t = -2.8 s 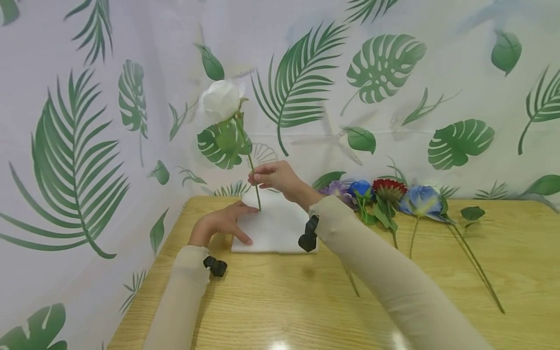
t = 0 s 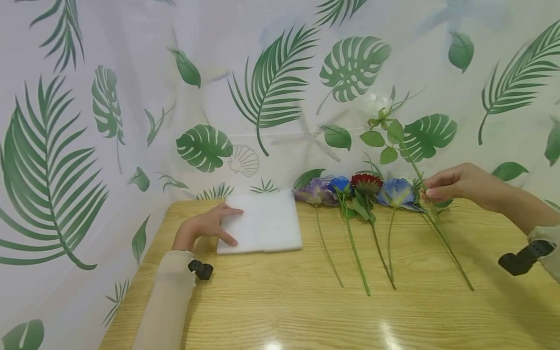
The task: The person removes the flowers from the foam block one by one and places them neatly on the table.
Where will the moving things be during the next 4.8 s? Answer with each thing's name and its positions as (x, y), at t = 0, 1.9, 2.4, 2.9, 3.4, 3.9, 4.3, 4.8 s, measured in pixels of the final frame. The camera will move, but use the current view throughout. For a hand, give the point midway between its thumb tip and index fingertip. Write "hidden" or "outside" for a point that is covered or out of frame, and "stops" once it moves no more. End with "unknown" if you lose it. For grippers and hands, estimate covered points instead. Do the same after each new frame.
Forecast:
white rose with leafy green stem: (411, 163) hidden (468, 213) (470, 216) (469, 218) (469, 222) (469, 226) (470, 228)

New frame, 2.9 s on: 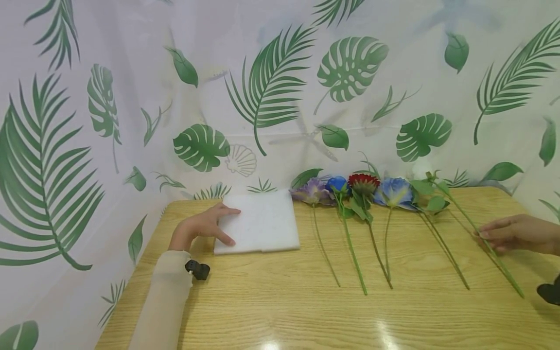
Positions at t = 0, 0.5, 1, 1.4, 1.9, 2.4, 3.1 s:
white rose with leafy green stem: (466, 216) (465, 217) (465, 222) (465, 226) stops

